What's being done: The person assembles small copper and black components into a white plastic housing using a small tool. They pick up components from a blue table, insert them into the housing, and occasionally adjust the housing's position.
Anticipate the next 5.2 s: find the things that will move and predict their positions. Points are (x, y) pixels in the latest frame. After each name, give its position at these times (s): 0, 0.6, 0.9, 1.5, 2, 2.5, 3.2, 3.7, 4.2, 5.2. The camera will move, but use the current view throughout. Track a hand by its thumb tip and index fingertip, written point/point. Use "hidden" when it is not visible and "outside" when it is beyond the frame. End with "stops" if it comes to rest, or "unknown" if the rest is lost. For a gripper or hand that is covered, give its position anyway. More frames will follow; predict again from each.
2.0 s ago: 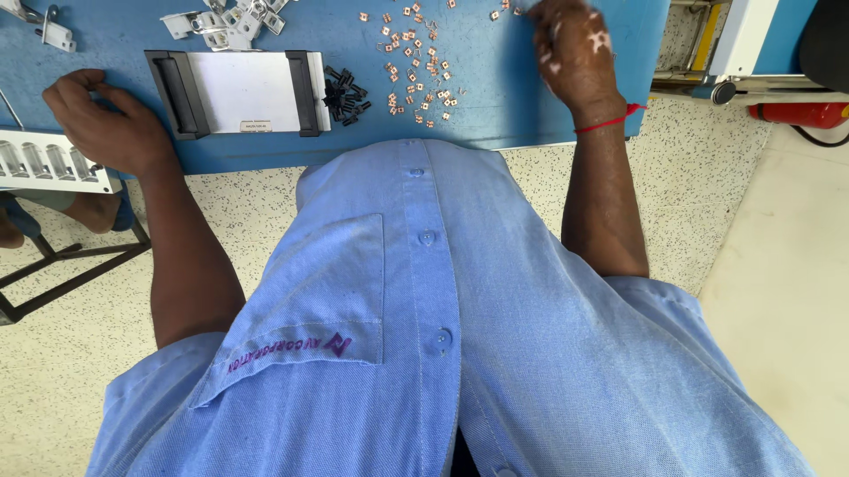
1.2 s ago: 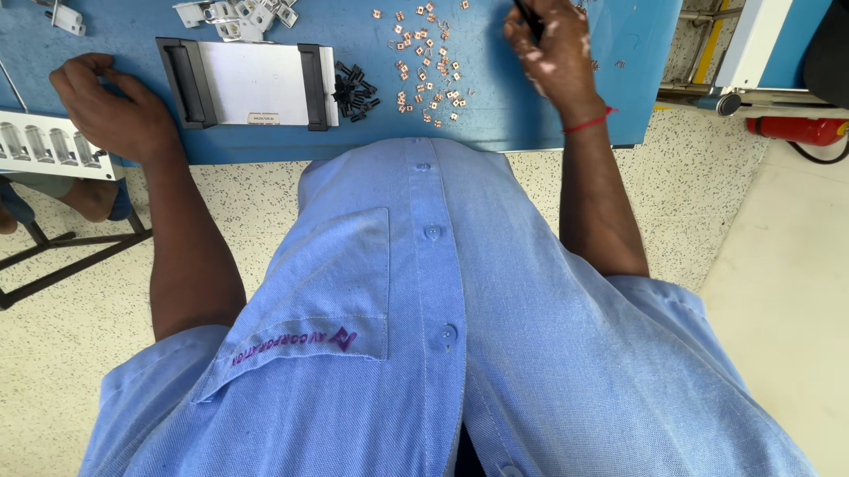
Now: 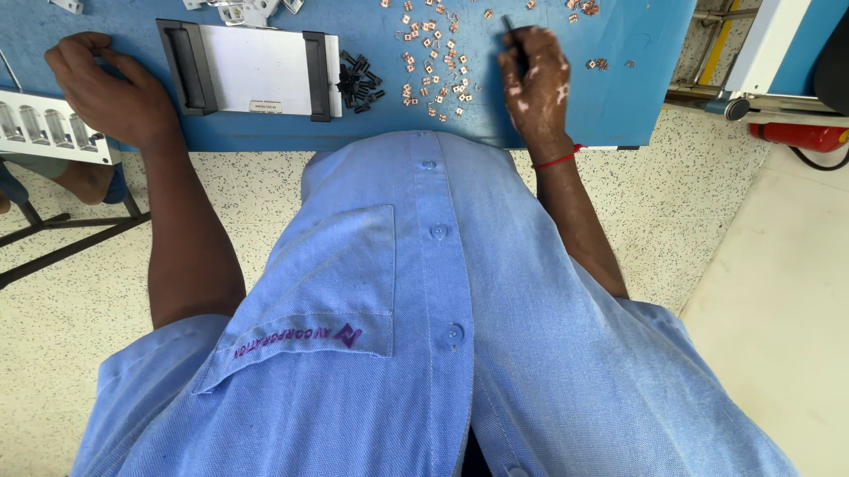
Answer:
black tweezers: (516, 45) (512, 25) (494, 39) (526, 6) (550, 16) hidden hidden outside outside (508, 38)
right hand: (496, 50)/(504, 41) (491, 30)/(504, 12) (478, 38)/(482, 28) outside (521, 11)/outside outside outside outside outside (503, 43)/(517, 34)

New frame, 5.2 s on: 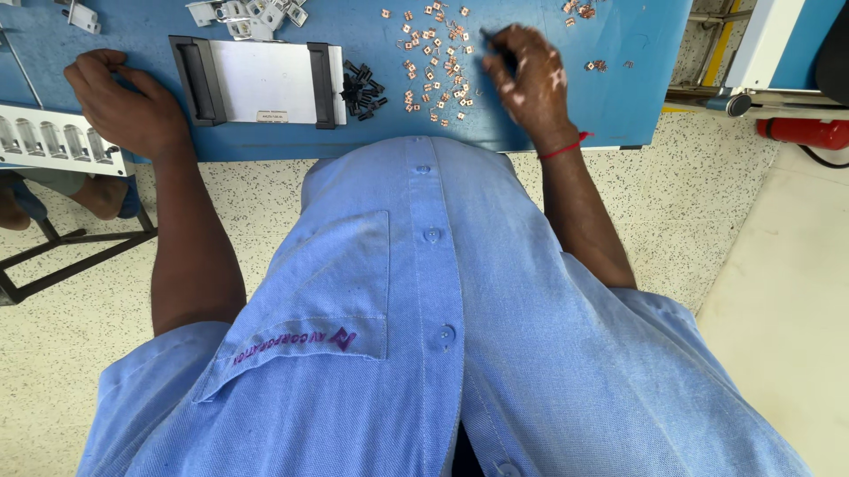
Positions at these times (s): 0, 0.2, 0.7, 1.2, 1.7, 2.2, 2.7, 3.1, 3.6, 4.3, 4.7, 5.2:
black tweezers: (500, 50) (553, 7) (527, 16) (591, 14) (585, 24) (544, 51) (570, 106) (555, 118) (634, 103) (621, 95) (594, 92) (547, 109)
aluminium jig plate with five shallow slots: hidden hidden hidden hidden hidden hidden (25, 113) (25, 113) (118, 112) (122, 53) (252, 116) (298, 90)
aluminium jig plate with five deep slots: (50, 139) (50, 139) (50, 139) (50, 139) (50, 139) (50, 139) (50, 139) (50, 139) (50, 139) (113, 87) (105, 97) (105, 97)
left hand: (115, 76)/(118, 67) (119, 77)/(120, 68) (116, 76)/(117, 67) (114, 78)/(115, 67) (111, 77)/(113, 68) (112, 80)/(116, 72) (105, 140)/(69, 140) (88, 138)/(41, 134) (195, 168)/(129, 80) (193, 100)/(68, 8) (202, 94)/(248, 84) (261, 105)/(289, 100)
right hand: (496, 56)/(509, 46) (541, 2)/(550, 6) (514, 18)/(523, 3) (592, 8)/(585, 14) (582, 27)/(582, 33) (542, 54)/(541, 48) (610, 111)/(582, 88) (549, 108)/(563, 103) (629, 99)/(657, 95) (616, 88)/(638, 91) (592, 83)/(605, 88) (541, 90)/(539, 94)

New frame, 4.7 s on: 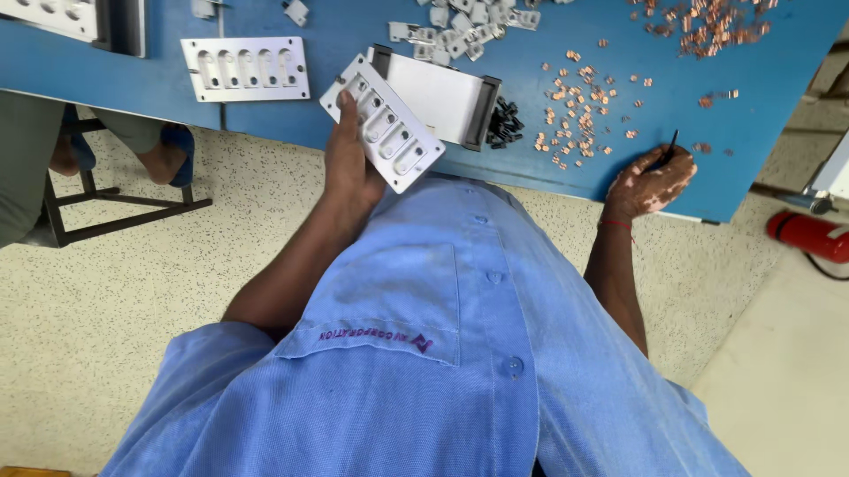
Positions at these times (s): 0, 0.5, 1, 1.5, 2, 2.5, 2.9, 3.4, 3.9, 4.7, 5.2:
black tweezers: (665, 156) (628, 165) (562, 166) (585, 159) (607, 164) (599, 142) (598, 138) (570, 128) (568, 160) (603, 151) (598, 146)
aluminium jig plate with five shallow slots: (382, 123) (420, 107) (455, 99) stops
small black pin: hidden hidden hidden hidden hidden hidden hidden (544, 121) (536, 173) (568, 162) (566, 152)
left hand: (343, 96)/(374, 93) (381, 114)/(401, 113) (437, 156)/(440, 160) (522, 122)/(528, 124) (531, 123)/(531, 123) (519, 122)/(525, 118) (546, 127)/(558, 111) (526, 123)/(526, 89) (465, 51)/(467, 25) (449, 56)/(439, 13) (424, 8)/(428, 3)
right hand: (665, 148)/(675, 155) (626, 147)/(623, 150) (558, 159)/(565, 151) (568, 156)/(578, 158) (585, 163)/(584, 161) (570, 141)/(572, 141) (567, 141)/(573, 134) (533, 129)/(550, 113) (537, 166)/(543, 167) (574, 156)/(581, 156) (570, 153)/(578, 146)

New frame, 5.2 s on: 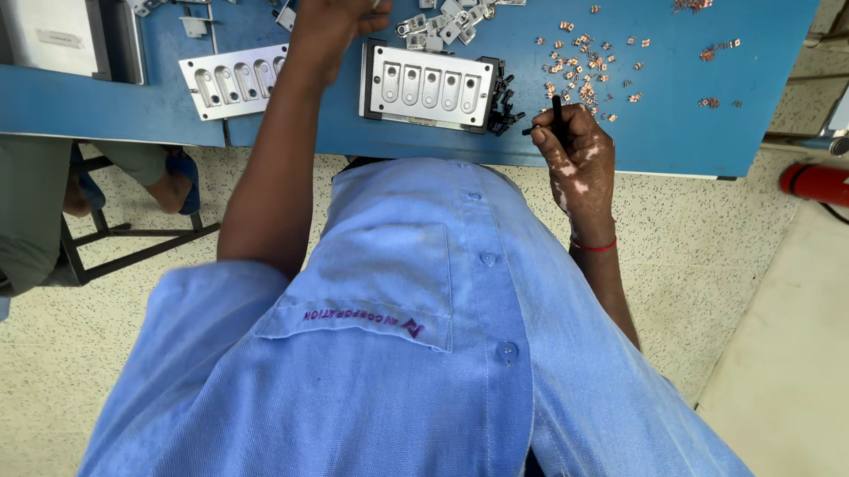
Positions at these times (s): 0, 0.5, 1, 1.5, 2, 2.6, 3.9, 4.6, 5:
black tweezers: (560, 122) (500, 114) (552, 87) (566, 118) (567, 138) (586, 135) (536, 116) (516, 162) (522, 98)
white plastic housing: (377, 4) (466, 112) (470, 106) (445, 86) (471, 85) (468, 95) stops
white plastic housing: hidden hidden hidden hidden hidden hidden hidden (412, 18) (455, 79)
small black pin: (528, 131) (484, 111) (492, 101) hidden hidden hidden hidden hidden hidden
small black pin: hidden hidden hidden hidden hidden hidden (497, 117) (497, 104) (497, 95)
left hand: outside (467, 128)/(475, 105) (475, 119)/(484, 93) (457, 105)/(456, 75) (465, 95)/(473, 67) (520, 118)/(521, 122) (488, 73)/(488, 70) outside/(387, 2) (460, 95)/(464, 60)
right hand: (532, 131)/(540, 123) (479, 105)/(485, 96) (542, 92)/(546, 84) (542, 129)/(538, 122) (559, 135)/(557, 130) (566, 139)/(573, 143) (504, 116)/(507, 111) (485, 163)/(482, 153) (498, 102)/(506, 92)

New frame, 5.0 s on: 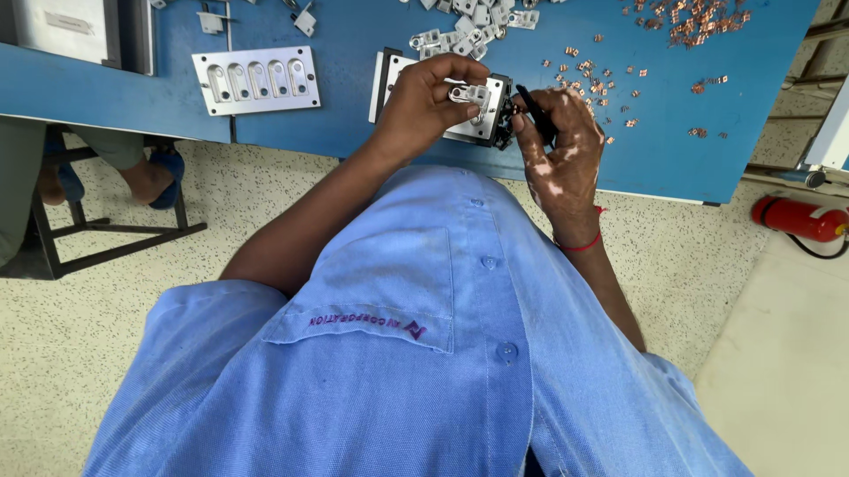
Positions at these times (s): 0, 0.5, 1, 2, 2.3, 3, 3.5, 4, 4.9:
black tweezers: (537, 114) (542, 95) (558, 115) (548, 121) (564, 131) (585, 142) (554, 126) (548, 125) (545, 133)
white plastic housing: (468, 94) (491, 107) (497, 108) (475, 102) stops
small black pin: hidden hidden hidden hidden hidden (561, 128) (527, 114) (526, 117) (517, 124)
left hand: (475, 109)/(481, 76) (503, 119)/(511, 98) (505, 121)/(519, 98) (490, 147)/(498, 137) (514, 142)/(510, 140) (552, 114)/(553, 109) (520, 98)/(521, 99) (520, 96)/(515, 99) (467, 58)/(463, 45)
right hand: (515, 116)/(523, 107) (537, 101)/(537, 86) (543, 113)/(541, 107) (540, 126)/(556, 121) (549, 132)/(554, 132) (564, 132)/(569, 130) (530, 114)/(539, 100) (525, 110)/(532, 98) (522, 134)/(526, 130)

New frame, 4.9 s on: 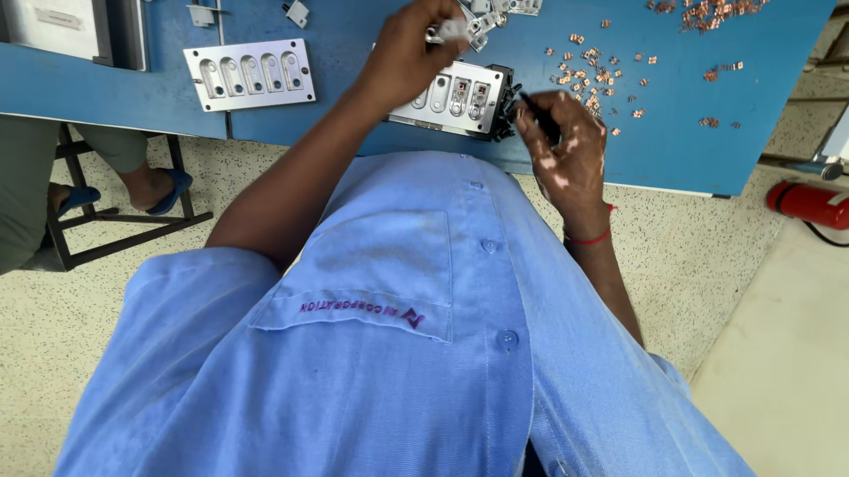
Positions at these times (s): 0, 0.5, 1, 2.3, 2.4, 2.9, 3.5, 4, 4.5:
black tweezers: (541, 118) (539, 88) (568, 109) (587, 74) (595, 88) (598, 108) (537, 111) (532, 106) (555, 124)
white plastic housing: (447, 32) (487, 95) (495, 107) (433, 71) (433, 71) (433, 71) hidden hidden hidden
small black pin: hidden hidden hidden hidden hidden (567, 103) (506, 102) (509, 100) (521, 111)
left hand: (461, 40)/(457, 27) (498, 113)/(508, 91) (507, 127)/(519, 102) (503, 78)/(514, 65) (505, 78)/(517, 66) (538, 85)/(543, 73) (491, 97)/(487, 93) (498, 96)/(487, 90) (516, 120)/(510, 98)
right hand: (518, 119)/(521, 115) (539, 96)/(532, 85) (556, 110)/(555, 105) (571, 78)/(571, 75) (575, 90)/(575, 90) (563, 107)/(573, 100) (499, 108)/(511, 95) (508, 102)/(511, 91) (518, 113)/(524, 100)

